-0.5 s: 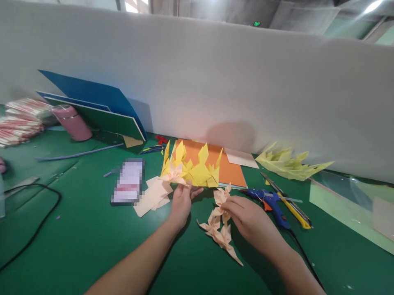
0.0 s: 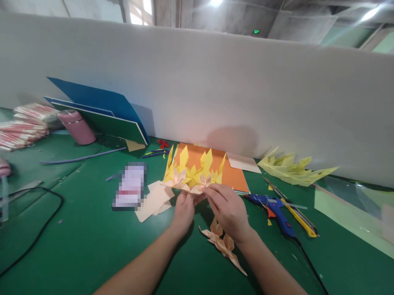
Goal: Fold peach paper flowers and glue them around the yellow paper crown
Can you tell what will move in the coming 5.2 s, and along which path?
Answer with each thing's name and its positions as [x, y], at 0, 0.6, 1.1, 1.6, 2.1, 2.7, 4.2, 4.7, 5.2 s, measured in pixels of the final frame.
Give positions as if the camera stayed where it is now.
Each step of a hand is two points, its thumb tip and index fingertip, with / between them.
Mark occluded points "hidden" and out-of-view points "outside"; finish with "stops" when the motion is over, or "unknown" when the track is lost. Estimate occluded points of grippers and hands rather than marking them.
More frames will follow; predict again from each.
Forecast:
yellow utility knife: [300, 219] [300, 219] [300, 219] [300, 219] [300, 219] [296, 212] [273, 187] stops
left hand: [198, 188]/[198, 181] [199, 186]/[200, 186] [208, 196]/[203, 183] [210, 192]/[208, 186] [205, 188]/[204, 183] [204, 186]/[197, 178] [205, 190]/[203, 185] [205, 190]/[202, 183] [204, 188]/[199, 183]
right hand: [209, 193]/[200, 189] [210, 194]/[200, 190] [209, 192]/[201, 190] [209, 192]/[200, 189] [215, 192]/[205, 187] [296, 217]/[304, 220] [207, 200]/[199, 196] [206, 191]/[203, 195] [205, 196]/[203, 193]

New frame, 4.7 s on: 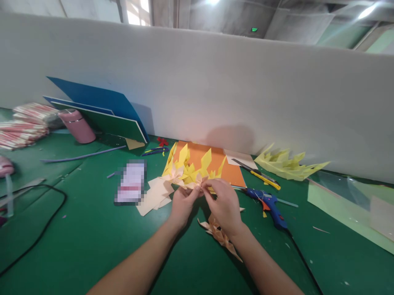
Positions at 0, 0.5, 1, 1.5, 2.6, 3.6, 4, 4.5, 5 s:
blue hot glue gun: [267, 201] [267, 201] [267, 201] [267, 201] [267, 199] [268, 193] [242, 199] [240, 201] [240, 203]
peach paper flower: [199, 183] [198, 180] [203, 177] [197, 172] [171, 179] stops
left hand: [203, 185]/[201, 179] [201, 183]/[198, 178] [201, 185]/[189, 175] [193, 180]/[187, 172] [199, 181]/[199, 181] [203, 184]/[196, 169] stops
right hand: [204, 186]/[201, 190] [203, 190]/[201, 187] [227, 195]/[226, 189] [220, 190]/[215, 184] [270, 204]/[275, 205] [264, 207]/[262, 212] [232, 205]/[230, 208] [230, 206]/[227, 204] [232, 207]/[231, 212]

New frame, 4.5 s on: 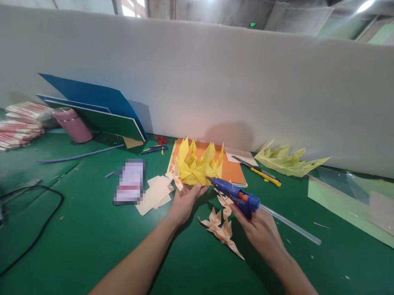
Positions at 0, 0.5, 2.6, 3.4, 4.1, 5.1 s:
yellow paper crown: [199, 165] [198, 165] [194, 164] [195, 162] [196, 163] [190, 163]
blue hot glue gun: [241, 198] [241, 200] [264, 196] stops
peach paper flower: [176, 177] [174, 177] [171, 176] [174, 176] [175, 177] [168, 179]
peach paper flower: [227, 206] [227, 206] [228, 204] [205, 177] [203, 178] [198, 176]
left hand: [203, 182]/[198, 169] [202, 182]/[195, 168] [198, 181]/[190, 170] [202, 184]/[194, 188] [204, 186]/[199, 179] [196, 177]/[195, 176]
right hand: [231, 203]/[228, 202] [233, 204]/[232, 209] [235, 206]/[228, 214] [211, 185]/[202, 180] [206, 184]/[199, 180] [207, 185]/[214, 204]

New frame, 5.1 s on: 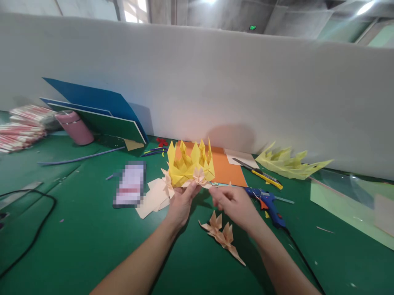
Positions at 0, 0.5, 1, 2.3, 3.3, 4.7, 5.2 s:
yellow paper crown: [191, 166] [194, 167] [195, 167] [199, 169] [195, 168] [202, 168] [203, 167]
peach paper flower: [168, 182] [172, 183] [175, 182] [176, 183] [171, 183] [182, 178] [182, 177]
peach paper flower: [199, 179] [204, 184] [206, 183] [204, 184] [203, 184] [212, 186] [212, 187]
left hand: [196, 180]/[196, 179] [200, 186]/[199, 176] [205, 190]/[202, 180] [205, 190]/[204, 183] [202, 186]/[199, 176] [184, 177]/[188, 173] [183, 176]/[186, 174]
right hand: [207, 188]/[215, 207] [205, 185]/[204, 183] [207, 184]/[205, 185] [206, 185]/[201, 185] [200, 189]/[198, 191] [210, 186]/[211, 189] [208, 189]/[210, 189]

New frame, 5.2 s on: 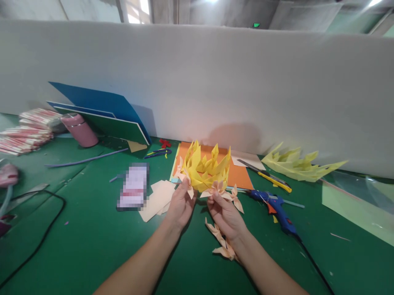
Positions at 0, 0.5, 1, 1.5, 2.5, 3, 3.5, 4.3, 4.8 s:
peach paper flower: [217, 189] [216, 190] [216, 190] [216, 189] [216, 189] [216, 189] [214, 189] [213, 195] [209, 194]
left hand: [187, 178]/[190, 176] [188, 178]/[189, 173] [189, 178]/[189, 176] [188, 178]/[189, 176] [188, 178]/[187, 169] [188, 178]/[188, 170] [187, 177]/[185, 169] [185, 177]/[186, 172] [172, 172]/[189, 168]
right hand: [212, 192]/[215, 192] [212, 190]/[216, 192] [212, 190]/[215, 191] [213, 190]/[215, 191] [212, 190]/[215, 191] [213, 190]/[216, 190] [211, 190]/[215, 190] [228, 180]/[226, 185] [225, 185]/[230, 188]

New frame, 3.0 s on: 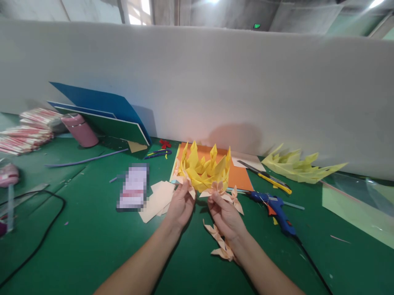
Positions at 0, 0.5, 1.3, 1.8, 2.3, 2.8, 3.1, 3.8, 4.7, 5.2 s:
blue hot glue gun: [273, 204] [273, 204] [273, 204] [273, 204] [273, 204] [272, 203] [272, 204] [248, 191] [242, 195] [240, 198]
peach paper flower: [216, 190] [214, 190] [214, 196] [209, 195] [185, 174] [179, 173] [179, 174] [178, 176] stops
left hand: [188, 179]/[188, 171] [187, 178]/[185, 170] [185, 178]/[186, 173] [172, 173]/[190, 169] [210, 194]/[206, 184] [203, 183]/[197, 184] [200, 182]/[196, 187] stops
right hand: [213, 191]/[216, 191] [211, 191]/[215, 192] [228, 182]/[226, 187] [225, 186]/[230, 189] [209, 184]/[215, 185] [276, 206]/[283, 209] [271, 212]/[276, 213] [247, 199]/[242, 208] [234, 201]/[233, 206] [233, 203]/[235, 211]

